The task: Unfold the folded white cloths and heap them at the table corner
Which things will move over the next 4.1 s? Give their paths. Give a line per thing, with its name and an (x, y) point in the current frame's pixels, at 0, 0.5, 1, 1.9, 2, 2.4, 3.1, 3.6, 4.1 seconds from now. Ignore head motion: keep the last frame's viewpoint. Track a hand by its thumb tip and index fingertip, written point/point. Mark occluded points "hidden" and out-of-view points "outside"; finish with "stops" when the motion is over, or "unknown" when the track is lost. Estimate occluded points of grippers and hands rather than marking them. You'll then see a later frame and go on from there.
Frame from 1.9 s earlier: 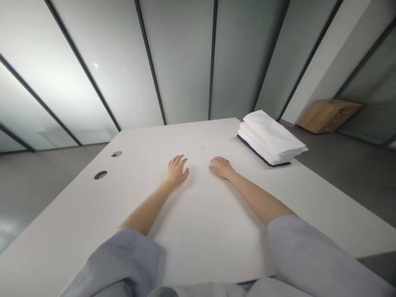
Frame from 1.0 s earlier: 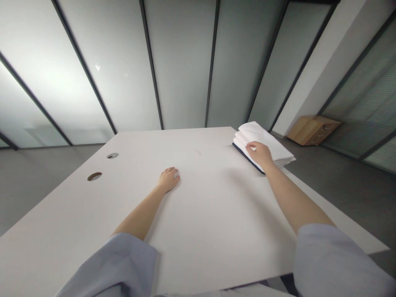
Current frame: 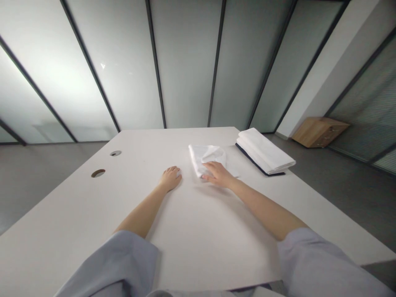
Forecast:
white cloth: (208, 158) (203, 160) (197, 160) (180, 165) (182, 164) (187, 167) stops
left hand: (179, 176)/(180, 170) (192, 186)/(195, 173) (194, 179)/(189, 173) (136, 163)/(138, 161) (141, 161)/(133, 158) (177, 172)/(172, 165) (177, 174)/(173, 168) (177, 174)/(175, 164) (177, 174)/(174, 158)
right hand: (206, 173)/(203, 165) (208, 175)/(210, 164) (198, 180)/(192, 174) (202, 181)/(202, 172) (205, 179)/(205, 171) (213, 172)/(212, 175) (219, 171)/(215, 170) (208, 174)/(206, 169) (197, 183)/(193, 178)

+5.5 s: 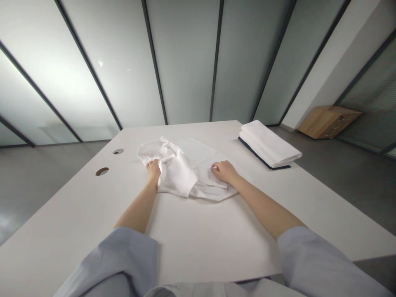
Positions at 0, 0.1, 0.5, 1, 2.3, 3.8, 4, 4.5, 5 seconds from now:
white cloth: (186, 169) (186, 170) (192, 171) (190, 170) (193, 169) (108, 189) (102, 186) (96, 187) (96, 187)
left hand: (157, 165)/(161, 161) (157, 166)/(161, 162) (167, 167)/(170, 164) unknown
right hand: (212, 168)/(213, 169) (209, 172)/(209, 173) (211, 170)/(212, 162) (220, 166)/(224, 163) (192, 192)/(188, 189) (214, 163)/(213, 167) (214, 163)/(213, 168) (243, 141)/(241, 140) (277, 145)/(285, 146)

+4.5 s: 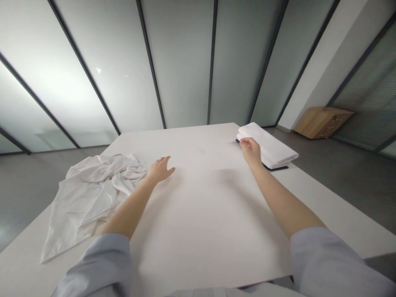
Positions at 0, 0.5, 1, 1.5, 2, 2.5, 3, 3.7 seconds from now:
white cloth: (271, 144) (263, 141) (247, 132) (209, 158) (204, 159) (197, 157) (198, 160) (189, 166)
left hand: (173, 168)/(170, 157) (193, 175)/(190, 169) (194, 175)/(191, 169) (195, 178)/(194, 167) (204, 185)/(200, 172) (194, 177)/(194, 171) (184, 167)/(184, 171) (173, 165)/(166, 154)
right hand: (240, 143)/(238, 142) (274, 146)/(281, 147) (252, 139)/(251, 138) (205, 172)/(209, 159) (219, 166)/(216, 164) (207, 172)/(202, 167) (212, 165)/(210, 161) (210, 170)/(213, 172)

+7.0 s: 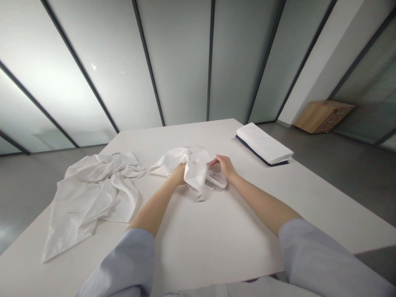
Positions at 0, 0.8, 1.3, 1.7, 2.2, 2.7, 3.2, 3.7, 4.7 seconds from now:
white cloth: (191, 167) (102, 155) (95, 177) stops
white cloth: (264, 142) (264, 142) (264, 142) (264, 142) (264, 142) (258, 140) (215, 157) (211, 158) (195, 160)
left hand: (190, 177)/(192, 173) (102, 156)/(98, 153) (106, 162)/(100, 154) (187, 168)/(187, 163) (189, 171)/(190, 167) (188, 171)/(189, 167) (194, 170)/(190, 158) (195, 177)/(197, 169) (166, 154)/(168, 154)
right hand: (216, 157)/(213, 167) (227, 156)/(226, 162) (224, 157)/(224, 163) (226, 157)/(225, 161) (271, 143)/(274, 140) (269, 138)/(269, 137) (196, 176)/(192, 171) (232, 158)/(230, 156) (217, 164)/(216, 165)

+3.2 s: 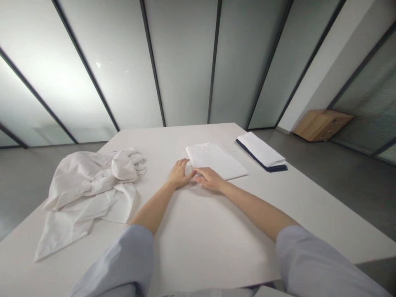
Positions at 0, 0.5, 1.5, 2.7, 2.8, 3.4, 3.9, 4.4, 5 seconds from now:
white cloth: (215, 160) (211, 162) (195, 163) (193, 179) (193, 179) (195, 175) (199, 170) (204, 175) (204, 175)
left hand: (194, 172)/(190, 160) (194, 180)/(196, 172) (166, 155)/(168, 155) (189, 176)/(198, 165) (189, 177)/(198, 170) (165, 160)/(168, 158) (158, 155)/(160, 163) (201, 182)/(199, 162) (195, 179)/(194, 176)
right hand: (196, 178)/(192, 173) (231, 162)/(230, 160) (217, 168)/(216, 169) (198, 187)/(194, 189) (199, 183)/(195, 185) (211, 170)/(208, 169) (227, 161)/(231, 163) (210, 172)/(208, 171) (229, 156)/(226, 163)

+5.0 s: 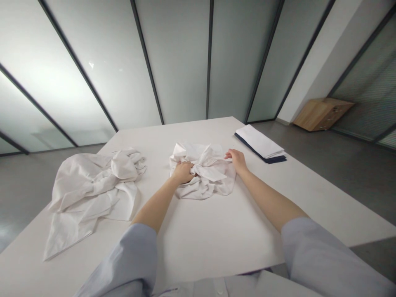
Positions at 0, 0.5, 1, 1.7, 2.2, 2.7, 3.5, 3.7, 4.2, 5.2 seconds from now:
white cloth: (203, 170) (170, 141) (139, 156) (99, 175) stops
white cloth: (260, 141) (260, 141) (260, 141) (260, 141) (260, 141) (258, 142) (199, 155) (200, 156) (199, 157) (194, 155)
left hand: (195, 175)/(194, 171) (156, 144)/(155, 143) unknown
right hand: (228, 150)/(225, 157) (228, 154)/(227, 157) (225, 157)/(224, 161) (225, 157)/(224, 160) (248, 145)/(248, 142) (272, 148)/(274, 147) (205, 170)/(203, 164) (211, 164)/(210, 164) (219, 160)/(218, 158) (217, 159)/(221, 160)

